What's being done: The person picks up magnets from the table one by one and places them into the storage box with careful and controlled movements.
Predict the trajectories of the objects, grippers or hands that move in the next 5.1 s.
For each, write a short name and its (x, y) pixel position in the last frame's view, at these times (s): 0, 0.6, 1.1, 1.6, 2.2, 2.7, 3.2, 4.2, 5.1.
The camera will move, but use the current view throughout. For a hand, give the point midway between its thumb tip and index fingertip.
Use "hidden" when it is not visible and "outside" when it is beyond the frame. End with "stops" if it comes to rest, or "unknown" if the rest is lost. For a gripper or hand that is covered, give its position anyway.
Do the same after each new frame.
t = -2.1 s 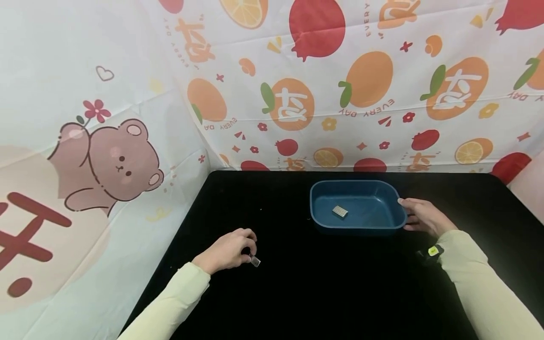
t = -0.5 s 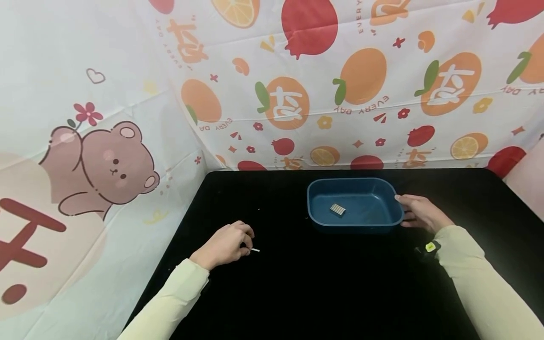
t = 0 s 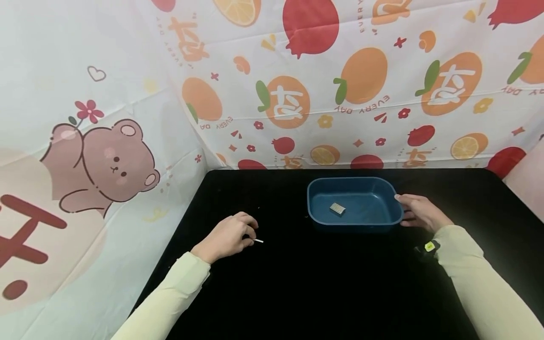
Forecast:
small silver magnet strip: (258, 241) (272, 225) (275, 208) (287, 195) (287, 174) (297, 177) (311, 182) (333, 193) (338, 191)
left hand: (239, 243) (253, 226) (255, 211) (267, 197) (267, 175) (278, 177) (293, 182) (317, 192) (322, 190)

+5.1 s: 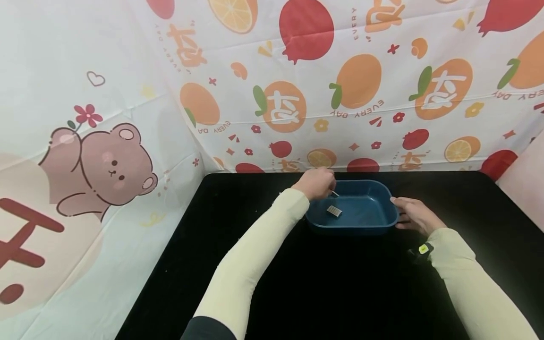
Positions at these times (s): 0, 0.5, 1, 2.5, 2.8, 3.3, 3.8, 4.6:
left hand: (319, 192) (323, 193) (324, 192) (316, 192) (312, 188) (296, 185) (279, 201) (276, 220)

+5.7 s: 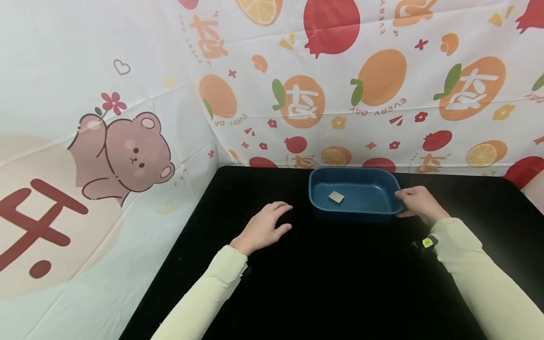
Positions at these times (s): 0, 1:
blue plastic storage box: (355, 194) (337, 178)
right hand: (382, 195) (359, 179)

